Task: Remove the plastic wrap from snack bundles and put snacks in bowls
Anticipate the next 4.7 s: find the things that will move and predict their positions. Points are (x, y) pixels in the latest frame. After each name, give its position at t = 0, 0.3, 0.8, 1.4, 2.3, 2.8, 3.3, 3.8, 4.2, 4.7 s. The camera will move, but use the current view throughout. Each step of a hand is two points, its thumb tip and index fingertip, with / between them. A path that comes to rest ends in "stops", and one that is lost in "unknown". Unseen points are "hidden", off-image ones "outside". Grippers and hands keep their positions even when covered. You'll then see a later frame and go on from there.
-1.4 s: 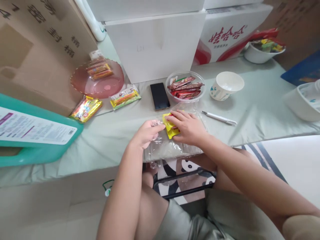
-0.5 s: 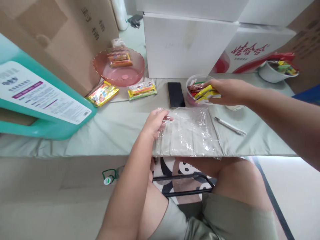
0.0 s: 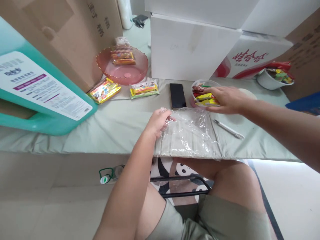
yellow wafer snack packs: (206, 99) (203, 100) (214, 98) stops
clear plastic wrap sheet: (189, 133) (189, 134) (185, 132) (180, 133) (171, 172) (174, 152) (180, 131) (187, 133) (191, 130) (182, 133)
left hand: (172, 113)/(168, 115) (174, 114)/(169, 116) (169, 111)/(166, 115) (164, 115)/(164, 113) (147, 104)/(146, 116) (158, 110)/(156, 115) (153, 101)/(154, 103) (171, 129)/(165, 123) (176, 126)/(173, 124) (165, 124)/(163, 123)
right hand: (204, 107)/(201, 91) (201, 108)/(203, 97) (204, 121)/(201, 108) (191, 147)/(186, 137) (188, 133)/(183, 121) (195, 137)/(197, 136) (195, 137)/(192, 134) (213, 124)/(212, 125) (215, 124)/(212, 123) (209, 131)/(206, 132)

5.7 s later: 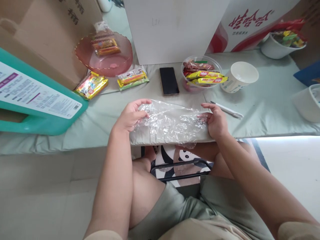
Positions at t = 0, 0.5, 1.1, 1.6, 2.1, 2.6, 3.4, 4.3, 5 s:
clear plastic wrap sheet: (171, 123) (171, 127) (173, 111) (181, 109) (185, 111) (186, 113) (181, 118) (183, 119) (178, 132)
left hand: (148, 116)/(152, 103) (154, 123)/(160, 108) (146, 94)/(157, 93) (172, 115)/(175, 113) (183, 112)/(175, 100) (178, 120)/(176, 120) (176, 114)/(168, 112) (177, 119)/(178, 109) (176, 111)/(172, 114)
right hand: (210, 110)/(204, 108) (197, 121)/(196, 110) (173, 109)/(175, 110) (186, 112)/(185, 113) (184, 119)/(191, 121) (186, 119)/(191, 119) (188, 120)/(192, 116) (192, 124)/(192, 113) (190, 128)/(196, 106)

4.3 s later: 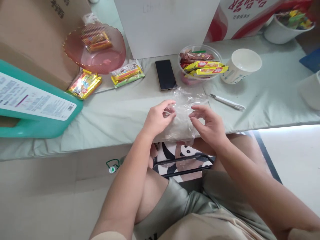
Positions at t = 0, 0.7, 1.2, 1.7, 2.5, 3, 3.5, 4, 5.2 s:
clear plastic wrap sheet: (182, 115) (177, 129) (184, 125) (201, 104) (205, 102) (259, 43) (250, 56) (243, 65) (243, 65)
pink plastic bowl: (95, 49) (95, 49) (95, 49) (95, 49) (95, 49) (95, 49) (95, 49) (95, 49) (110, 63)
left hand: (175, 114)/(177, 104) (174, 107)/(170, 110) (181, 123)/(182, 121) (183, 101)/(184, 105) (207, 104)/(202, 95) (251, 46)/(263, 39) unknown
right hand: (191, 119)/(191, 108) (189, 124)/(195, 100) (188, 121)/(190, 119) (205, 98)/(207, 97) (205, 101)/(206, 100) (212, 99)/(211, 99) (216, 100)/(213, 102) (208, 113)/(208, 113) (112, 82)/(119, 83)

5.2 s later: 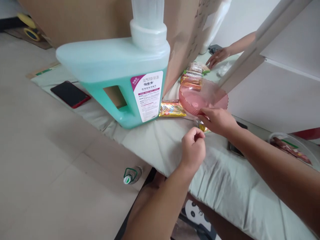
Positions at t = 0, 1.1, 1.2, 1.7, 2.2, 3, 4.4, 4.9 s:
pink plastic bowl: (202, 99) (241, 110) (238, 111) (216, 130) (236, 136) stops
bundle of white, orange and green snack packs: (202, 126) (212, 136) (211, 139) (184, 121) (220, 149) (281, 196) (301, 209) (305, 216)
clear plastic wrap sheet: hidden (213, 137) (212, 140) (189, 124) (230, 155) (292, 202) (318, 215) outside
white utility knife: (311, 218) (311, 218) (311, 218) (311, 218) (311, 218) (319, 218) outside outside
left hand: (201, 143)/(203, 140) (212, 147)/(210, 134) (211, 144)/(205, 133) (183, 126)/(188, 113) unknown
right hand: (200, 115)/(201, 117) (249, 137)/(241, 135) (245, 136)/(237, 135) (218, 157)/(215, 157) (269, 235)/(269, 223) outside/(318, 227) outside outside

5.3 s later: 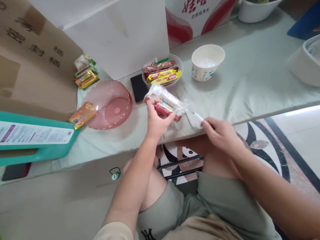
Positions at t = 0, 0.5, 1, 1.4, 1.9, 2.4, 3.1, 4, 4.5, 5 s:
bundle of white, orange and green snack packs: (165, 103) (172, 116) (174, 121) (178, 117) (176, 117) (167, 114) (164, 122) (188, 120) (153, 71) (152, 72)
clear plastic wrap sheet: (167, 101) (175, 112) (176, 118) (185, 117) (186, 115) (169, 109) (165, 125) (160, 119) (166, 125) (165, 127)
white utility knife: (199, 119) (212, 102) stops
left hand: (173, 116)/(160, 105) (178, 125)/(175, 117) (159, 112)/(159, 107) (152, 114)/(151, 106) (155, 100)/(155, 107) (145, 94)/(147, 102) (146, 96)/(146, 104) (132, 91)/(132, 100) (143, 95)/(142, 102) (144, 95)/(143, 102)
right hand: (198, 125)/(201, 134) (203, 115)/(199, 102) (195, 127)/(191, 129) (217, 113)/(208, 109) (205, 93)/(203, 89) (180, 119)/(180, 122) (170, 128)/(156, 113) (185, 126)/(182, 123) (156, 74)/(153, 59) (154, 75)/(151, 68)

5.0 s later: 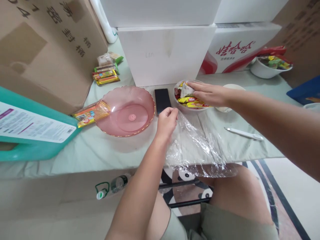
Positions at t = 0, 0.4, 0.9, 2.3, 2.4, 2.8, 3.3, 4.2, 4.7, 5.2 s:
bundle of white, orange and green snack packs: (186, 90) (198, 91) stops
clear plastic wrap sheet: (195, 148) (189, 148) (197, 148) (207, 142) (206, 142) (208, 146) (204, 143) (202, 120) (196, 122) (192, 132)
left hand: (177, 110)/(175, 117) (178, 110)/(176, 117) (182, 114)/(177, 120) (185, 126)/(180, 120) (186, 127)/(180, 124) (178, 127)/(176, 128) (182, 128)/(177, 130) (189, 120)/(188, 120) (195, 132)/(187, 110) (193, 130)/(192, 125)
right hand: (190, 93)/(184, 86) (205, 139)/(202, 123) (226, 128)/(225, 125) (237, 138)/(241, 141) (234, 139)/(239, 142) (243, 141)/(251, 149) (227, 125)/(224, 123) (199, 124)/(204, 126) (198, 131)/(200, 131) (198, 130)/(199, 130)

